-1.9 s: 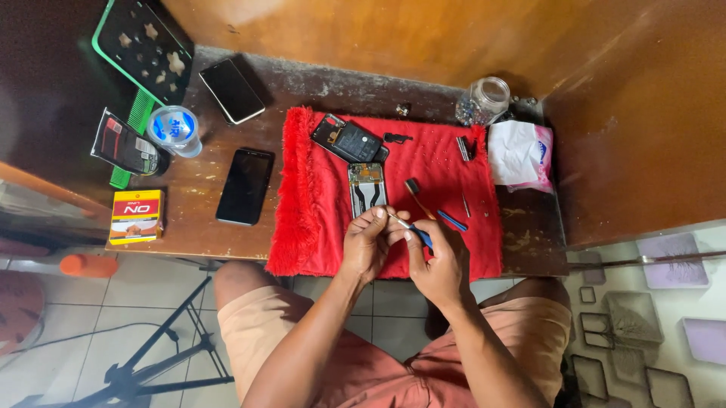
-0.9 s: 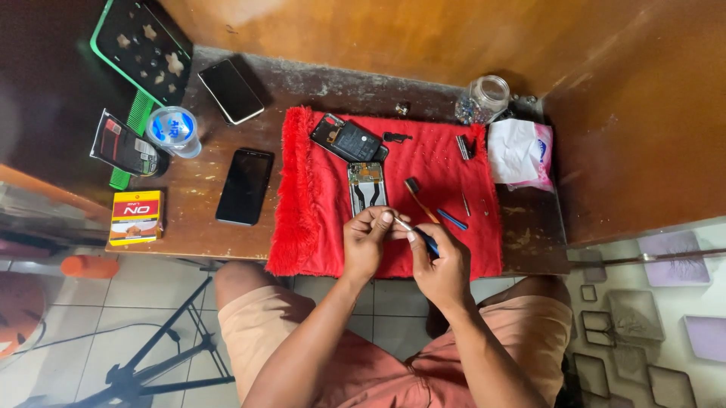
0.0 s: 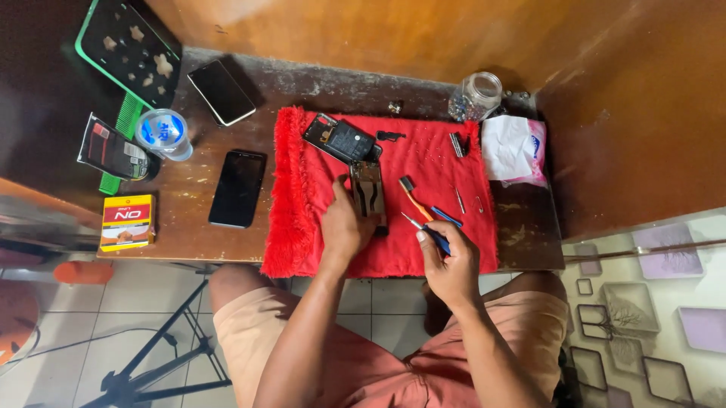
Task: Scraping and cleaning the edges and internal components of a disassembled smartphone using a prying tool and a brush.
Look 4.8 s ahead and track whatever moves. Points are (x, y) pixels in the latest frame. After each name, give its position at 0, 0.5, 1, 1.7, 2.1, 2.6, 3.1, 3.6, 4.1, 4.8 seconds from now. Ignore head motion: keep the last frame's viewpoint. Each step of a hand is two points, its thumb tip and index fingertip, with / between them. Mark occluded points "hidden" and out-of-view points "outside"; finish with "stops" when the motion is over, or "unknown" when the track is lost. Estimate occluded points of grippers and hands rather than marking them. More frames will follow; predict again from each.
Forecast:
disassembled smartphone with exposed circuit board: (369, 195) (349, 183) (349, 188) stops
blue-handled precision screwdriver: (430, 232) (431, 232) (420, 226) (412, 226) (412, 226) (410, 226) (408, 220) stops
left hand: (376, 219)/(345, 182) (364, 183)/(354, 170) (322, 184)/(358, 171) (320, 182)/(361, 169) (320, 182)/(358, 171) (318, 187)/(360, 171) stops
right hand: (420, 233)/(426, 229) (417, 231)/(428, 226) (410, 226)/(416, 220) (401, 225)/(406, 219) (400, 223)/(404, 218) (401, 225)/(403, 220) (404, 226)/(404, 214) (398, 228)/(406, 207) (402, 224)/(412, 220) (397, 220)/(409, 206)

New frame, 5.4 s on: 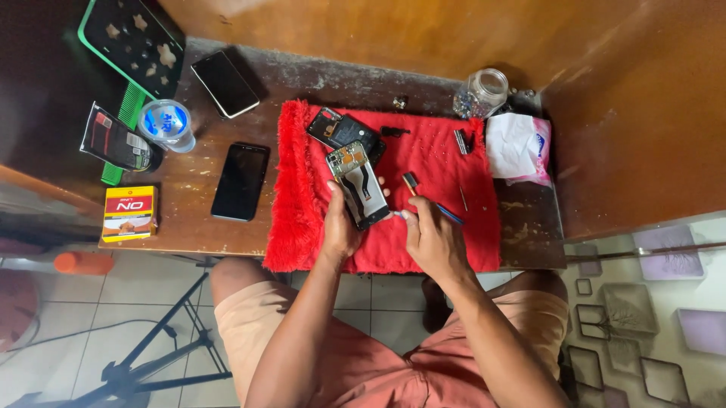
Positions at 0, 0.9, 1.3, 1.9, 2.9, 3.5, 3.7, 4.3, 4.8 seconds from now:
disassembled smartphone with exposed circuit board: (358, 185) (358, 185) (358, 187) (359, 186) (357, 188) (375, 195) (370, 193) (360, 178) (367, 180)
blue-handled precision screwdriver: (407, 215) (414, 215) (416, 218) (413, 219) (413, 222) (480, 180) (472, 174) (436, 208) (426, 222)
left hand: (329, 179)/(366, 168) (326, 179)/(367, 168) (323, 179)/(367, 168) (323, 179)/(368, 168) (328, 179)/(368, 175) (371, 183)/(357, 170) (362, 175)/(348, 169) (381, 216)/(345, 155) (381, 223)/(353, 166)
right hand: (405, 213)/(408, 203) (403, 218)/(417, 209) (401, 218)/(415, 210) (402, 225)/(413, 206) (405, 216)/(408, 221) (478, 176)/(479, 175) (468, 170)/(470, 168) (433, 208)/(432, 202) (419, 220)/(418, 214)

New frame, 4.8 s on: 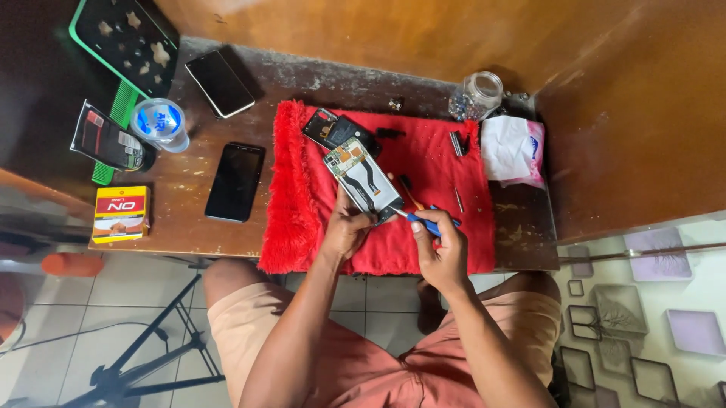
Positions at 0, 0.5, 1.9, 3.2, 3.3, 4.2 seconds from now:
disassembled smartphone with exposed circuit board: (363, 180) (381, 188) (374, 187) stops
blue-handled precision screwdriver: (422, 222) (438, 219) (426, 227) (432, 213) (429, 211) (414, 209)
left hand: (377, 223)/(349, 167) (395, 224)/(360, 170) (390, 216)/(391, 211) (379, 230)/(363, 215) (377, 232)/(361, 214) (376, 235)/(360, 210)
right hand: (415, 221)/(414, 214) (441, 220)/(436, 214) (431, 228)/(427, 222) (422, 213)/(425, 209) (415, 211)/(419, 206) (400, 212)/(404, 207)

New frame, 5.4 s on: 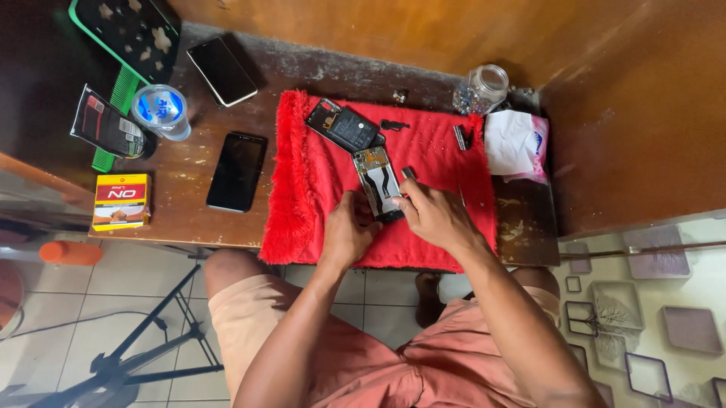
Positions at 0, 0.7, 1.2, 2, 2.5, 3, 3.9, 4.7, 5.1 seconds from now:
left hand: (379, 227)/(366, 201) (381, 228)/(374, 207) (382, 224)/(383, 206) (381, 225)/(382, 206) (382, 225)/(383, 206) (381, 224)/(383, 205) (380, 227)/(380, 202) (380, 227)/(381, 204) (384, 227)/(383, 208)

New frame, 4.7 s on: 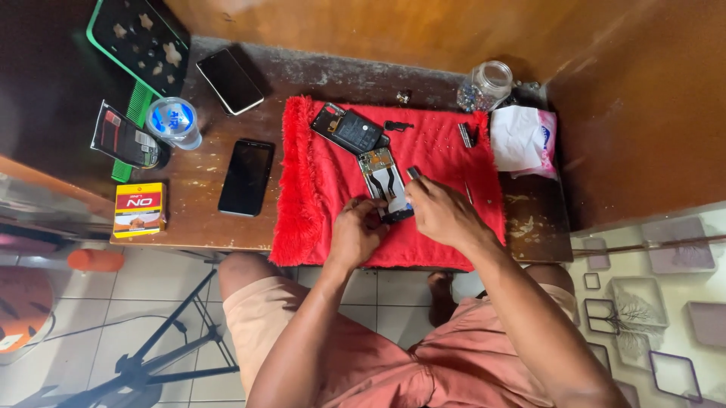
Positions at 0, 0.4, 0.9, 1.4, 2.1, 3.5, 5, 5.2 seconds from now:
blue-handled precision screwdriver: (407, 199) (407, 201) (404, 196) (402, 201) (411, 201) (410, 202) (482, 165) (479, 164)
left hand: (386, 227)/(386, 204) (389, 227)/(388, 208) (390, 228)/(385, 223) (390, 227)/(386, 219) (388, 226)/(386, 213) (389, 227)/(387, 214) (401, 225)/(374, 184) (400, 221)/(367, 176)
right hand: (414, 204)/(411, 197) (415, 206)/(412, 197) (409, 201)/(404, 186) (403, 207)/(412, 191) (408, 205)/(419, 193) (413, 210)/(411, 199) (488, 169)/(493, 164) (482, 165)/(486, 160)

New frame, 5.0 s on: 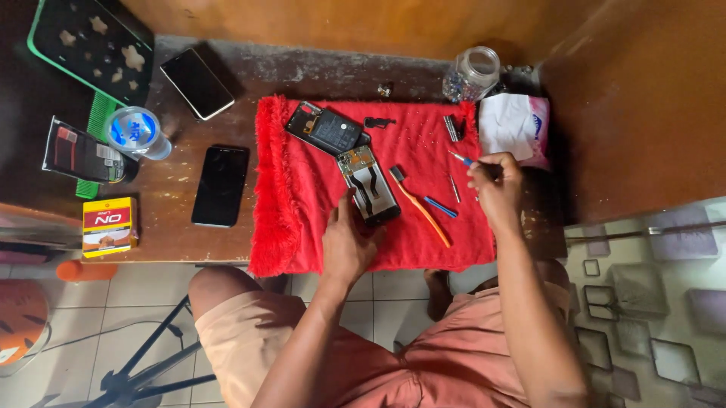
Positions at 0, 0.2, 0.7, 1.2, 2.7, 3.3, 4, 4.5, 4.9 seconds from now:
disassembled smartphone with exposed circuit board: (368, 186) (370, 186) (372, 183) (339, 163) (329, 166) (330, 168) (334, 165) (348, 169) (349, 170)
blue-handled precision screwdriver: (468, 162) (467, 160) (463, 157) (445, 182) (412, 220) (414, 219) (412, 220) (401, 221) (403, 220)
left hand: (383, 232)/(353, 189) (382, 228)/(345, 181) (374, 221)/(364, 192) (367, 209)/(341, 167) (375, 209)/(337, 173) (381, 212)/(347, 182) (382, 208)/(347, 171) (381, 207)/(358, 174) (386, 209)/(365, 177)
right hand: (475, 166)/(481, 161) (469, 161)/(473, 155) (464, 154)/(467, 150) (452, 186)/(446, 172) (402, 221)/(408, 211) (403, 219)/(408, 211) (400, 220)/(407, 210) (389, 218)/(393, 215) (391, 215)/(394, 213)

